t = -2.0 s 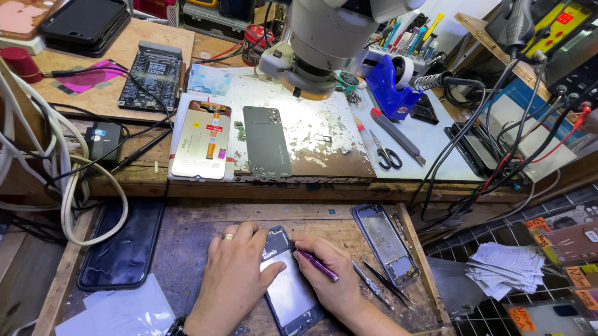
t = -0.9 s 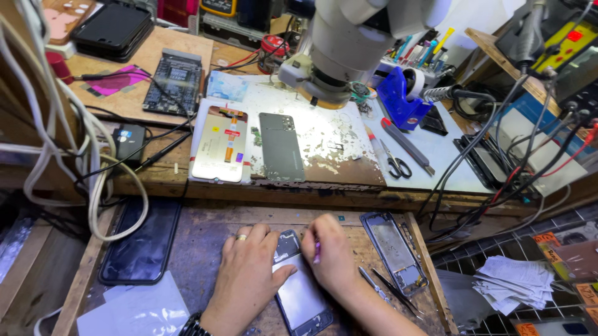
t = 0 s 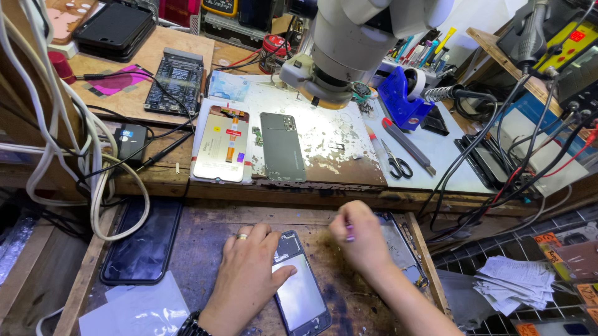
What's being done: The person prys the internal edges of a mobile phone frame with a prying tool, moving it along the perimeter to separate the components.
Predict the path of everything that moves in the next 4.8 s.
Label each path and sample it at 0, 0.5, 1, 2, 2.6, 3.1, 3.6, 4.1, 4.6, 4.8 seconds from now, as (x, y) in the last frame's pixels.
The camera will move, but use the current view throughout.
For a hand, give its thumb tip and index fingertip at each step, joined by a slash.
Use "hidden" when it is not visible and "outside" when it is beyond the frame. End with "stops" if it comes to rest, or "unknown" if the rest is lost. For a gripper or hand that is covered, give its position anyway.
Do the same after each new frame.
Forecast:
opened phone chassis with silver battery: (298, 284) (292, 289) (291, 290) (283, 277) stops
purple prying tool: (349, 231) (311, 260) (319, 238) (346, 275) (343, 280) (342, 285) (343, 279) (346, 277) (351, 278) (351, 278)
left hand: (293, 274)/(281, 235) (289, 279)/(285, 240) (288, 280)/(283, 243) (294, 289)/(286, 231) (298, 287)/(288, 231) (296, 288)/(287, 233) (295, 288)/(288, 234) (296, 288)/(288, 234) (296, 289)/(291, 235) (296, 287)/(293, 232)
right hand: (339, 221)/(344, 222) (303, 247)/(305, 244) (311, 232)/(319, 231) (332, 272)/(332, 262) (328, 275)/(329, 262) (328, 277)/(325, 264) (328, 272)/(327, 260) (331, 272)/(329, 260) stops

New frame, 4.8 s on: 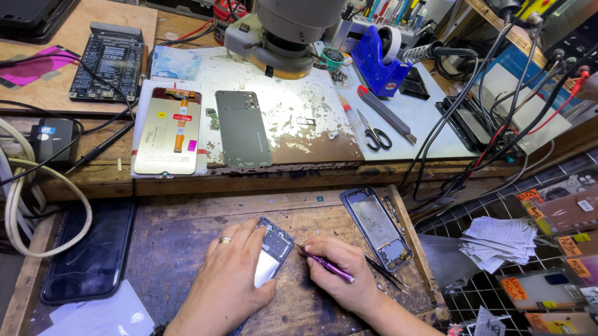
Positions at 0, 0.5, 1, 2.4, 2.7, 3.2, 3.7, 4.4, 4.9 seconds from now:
opened phone chassis with silver battery: (258, 272) (259, 273) (258, 273) (258, 273) (258, 274) (258, 273) (237, 258) stops
purple prying tool: (329, 265) (328, 265) (328, 266) (325, 263) (330, 264) (333, 263) (331, 276) (331, 281) (326, 284)
right hand: (311, 262)/(309, 251) (310, 263)/(308, 251) (309, 262)/(307, 250) (308, 260)/(304, 247) (312, 259)/(310, 249) (315, 260)/(313, 249) (313, 275)/(312, 262) (313, 277)/(308, 262) (309, 277)/(305, 263)

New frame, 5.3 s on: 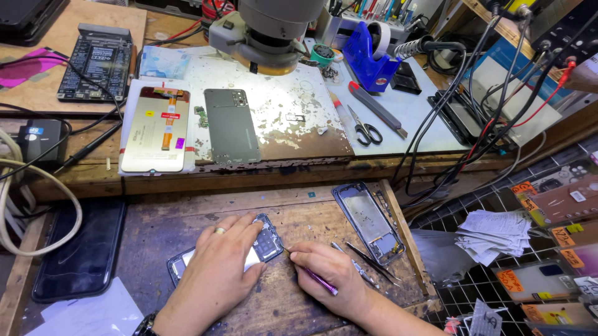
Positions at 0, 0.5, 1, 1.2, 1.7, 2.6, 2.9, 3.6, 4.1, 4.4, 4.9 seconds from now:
purple prying tool: (316, 276) (318, 275) (316, 276) (315, 276) (312, 270) (308, 267) (311, 273) (310, 271) (309, 263) (312, 271) (309, 265)
right hand: (299, 269)/(294, 256) (299, 268)/(296, 256) (298, 269)/(294, 257) (298, 269)/(294, 256) (296, 263)/(291, 252) (292, 258)/(288, 247) (294, 265)/(291, 252) (294, 263)/(290, 250) (292, 253)/(288, 243) (297, 264)/(292, 252) (293, 257)/(289, 245)

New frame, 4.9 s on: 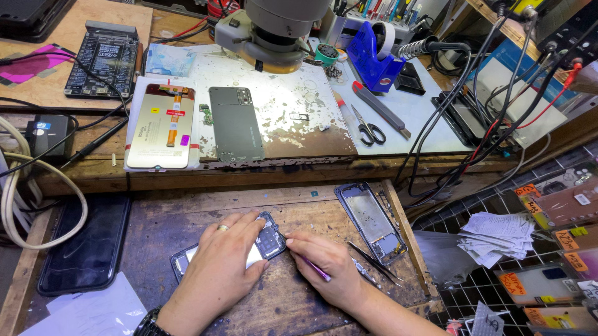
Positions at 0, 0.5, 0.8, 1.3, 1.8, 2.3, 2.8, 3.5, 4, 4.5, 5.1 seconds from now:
purple prying tool: (311, 263) (312, 266) (314, 268) (310, 261) (318, 276) (312, 278) (314, 272) (312, 269) (310, 263) (333, 253) (334, 264)
left hand: (264, 264)/(263, 219) (262, 264)/(263, 218) (263, 264)/(264, 219) (262, 264)/(264, 219) (257, 269)/(265, 224) (259, 270)/(267, 225) (258, 270)/(265, 225) (259, 270)/(265, 223) (258, 270)/(266, 225) (265, 269)/(267, 220) (281, 315)/(258, 307)
right hand: (295, 255)/(291, 244) (296, 260)/(291, 247) (297, 260)/(293, 249) (294, 253)/(290, 242) (298, 269)/(299, 255) (293, 266)/(291, 254) (296, 265)/(294, 253) (295, 263)/(292, 249) (294, 254)/(291, 241) (307, 248)/(299, 238) (313, 265)/(307, 250)

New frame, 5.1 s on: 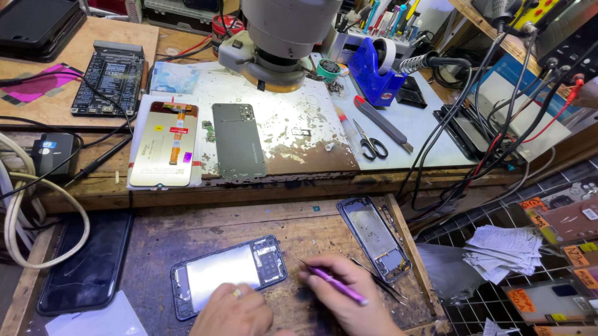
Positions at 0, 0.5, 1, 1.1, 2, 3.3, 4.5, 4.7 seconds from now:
purple prying tool: (335, 283) (307, 278) (299, 277) (298, 270) (305, 277) (303, 277) (305, 262) (307, 265)
left hand: (282, 334)/(258, 326) (267, 291)/(256, 239) stops
right hand: (314, 283)/(308, 268) (288, 269)/(287, 256) (282, 265)/(278, 250) (281, 258)/(280, 245) (284, 267)/(284, 254) (286, 267)/(282, 252) (286, 254)/(285, 244) (285, 259)/(285, 247)

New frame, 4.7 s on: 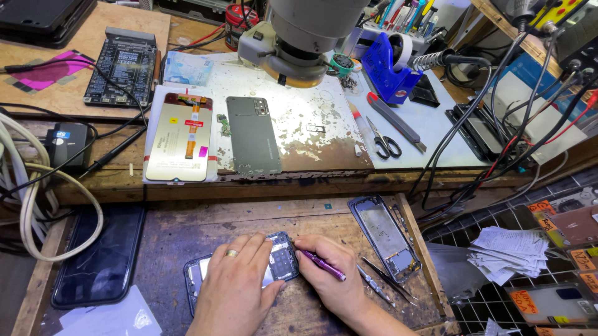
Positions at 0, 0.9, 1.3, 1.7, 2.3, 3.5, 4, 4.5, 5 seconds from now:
opened phone chassis with silver battery: (241, 270) (242, 268) (242, 271) (242, 271) (248, 270) (251, 265) (254, 260) stops
purple prying tool: (321, 262) (318, 258) (309, 241) (292, 258) (354, 282) (342, 277) (344, 286) (335, 280) (342, 276)
left hand: (282, 287)/(272, 237) (281, 287)/(273, 237) (283, 287)/(271, 239) (281, 288)/(272, 238) (290, 302)/(275, 251) (279, 284)/(243, 230) (273, 285)/(252, 228) (271, 287)/(252, 221) (270, 286)/(248, 225)
right hand: (300, 256)/(299, 244) (299, 250)/(299, 239) (291, 239)/(290, 223) (292, 238)/(289, 228) (332, 276)/(324, 256) (320, 273)/(311, 259) (324, 284)/(316, 270) (315, 276)/(310, 265) (325, 277)/(317, 264)

